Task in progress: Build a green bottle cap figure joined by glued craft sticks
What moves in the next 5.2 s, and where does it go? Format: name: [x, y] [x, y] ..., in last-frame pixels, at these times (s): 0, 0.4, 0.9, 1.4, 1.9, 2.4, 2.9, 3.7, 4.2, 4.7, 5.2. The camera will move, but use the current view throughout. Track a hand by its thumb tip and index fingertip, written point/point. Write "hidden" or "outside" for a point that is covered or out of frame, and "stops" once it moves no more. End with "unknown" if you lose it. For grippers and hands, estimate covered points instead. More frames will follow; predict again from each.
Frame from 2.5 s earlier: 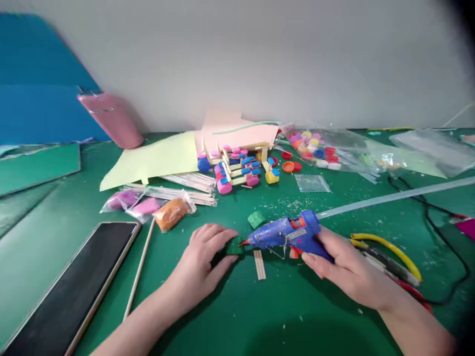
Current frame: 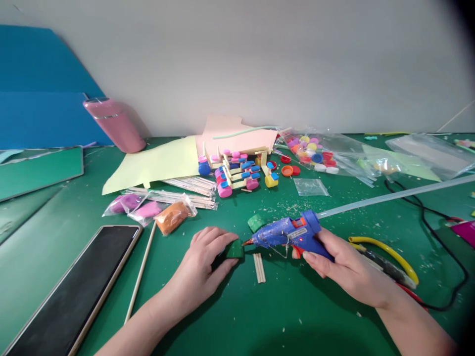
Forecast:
blue hot glue gun: [292, 233] [292, 234] [291, 236] [292, 236] [292, 232] [292, 237] [292, 232] [292, 236] [298, 220] [324, 197] [333, 200]
bundle of short craft sticks: [259, 268] [259, 268] [259, 268] [259, 268] [259, 268] [259, 268] [259, 268] [259, 268] [259, 268] [259, 268] [268, 263]
left hand: [233, 255]/[240, 240] [233, 256]/[242, 240] [233, 255]/[242, 240] [233, 256]/[240, 240] [234, 256]/[240, 240] [234, 256]/[240, 240] [234, 254]/[241, 238] [233, 255]/[240, 239] [233, 254]/[241, 238] [237, 259]/[233, 223] [273, 270]/[261, 278]
right hand: [306, 253]/[291, 228] [303, 254]/[290, 235] [305, 255]/[290, 231] [303, 255]/[292, 242] [303, 253]/[291, 232] [304, 257]/[295, 245] [304, 253]/[295, 246] [305, 255]/[290, 228] [307, 239]/[297, 232] [332, 218]/[322, 215] [337, 219]/[329, 216]

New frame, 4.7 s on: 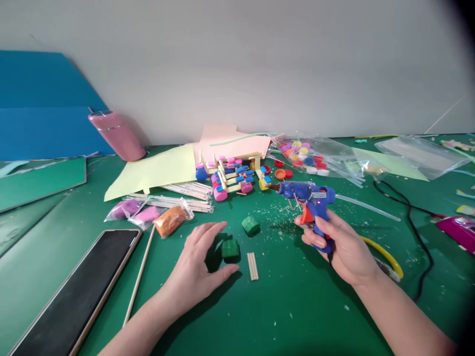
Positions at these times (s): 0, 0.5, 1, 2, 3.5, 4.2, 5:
blue hot glue gun: [309, 198] [316, 200] [312, 200] [288, 209] [286, 236] stops
bundle of short craft sticks: [252, 266] [261, 261] [261, 293] [246, 271] [222, 259] stops
left hand: [231, 258]/[227, 225] [265, 267]/[255, 276] [252, 298]/[254, 308] [252, 276]/[257, 289] [227, 257]/[227, 270] [229, 259]/[227, 272] [224, 258]/[225, 270]
right hand: [315, 216]/[308, 214] [320, 217]/[313, 214] [314, 219]/[306, 214] [291, 231]/[284, 220] [298, 257]/[289, 258] stops

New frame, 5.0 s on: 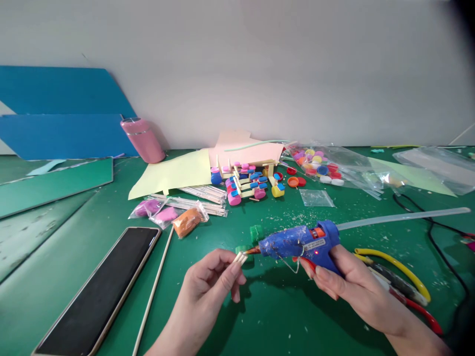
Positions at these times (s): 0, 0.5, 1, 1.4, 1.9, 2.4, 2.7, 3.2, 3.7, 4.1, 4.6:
blue hot glue gun: [303, 243] [303, 243] [303, 242] [303, 242] [303, 242] [302, 241] [298, 240] [315, 209] [313, 214] stops
bundle of short craft sticks: [239, 261] [237, 259] [236, 258] [236, 257] [237, 257] [236, 257] [238, 259] [239, 262] [247, 266] [257, 261] [275, 228]
left hand: [243, 261]/[242, 273] [241, 259]/[241, 272] [239, 260]/[240, 272] [238, 259]/[241, 270] [238, 258]/[241, 272] [238, 258]/[240, 270] [240, 262]/[242, 274] [241, 264]/[242, 275] [251, 265]/[252, 274] [260, 261]/[263, 270] [250, 268]/[246, 241]
right hand: [316, 266]/[304, 268] [316, 266]/[304, 268] [318, 266]/[305, 268] [317, 264]/[304, 266] [317, 264]/[304, 266] [316, 265]/[304, 266] [311, 261]/[301, 259] [324, 224]/[322, 223] [323, 225]/[321, 214] [257, 276]/[265, 280] [282, 229]/[280, 234]

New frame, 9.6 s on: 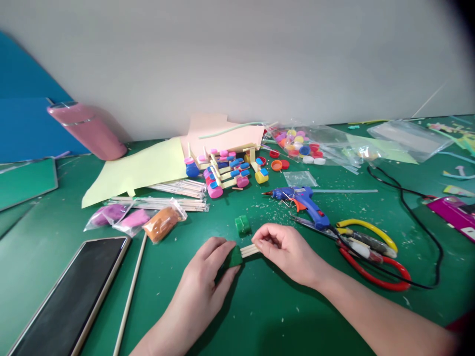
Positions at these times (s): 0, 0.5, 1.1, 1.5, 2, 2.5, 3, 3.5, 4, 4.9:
right hand: [256, 243]/[255, 248] [256, 244]/[254, 250] [254, 249]/[249, 244] [254, 253]/[248, 251] [253, 251]/[249, 251] stops

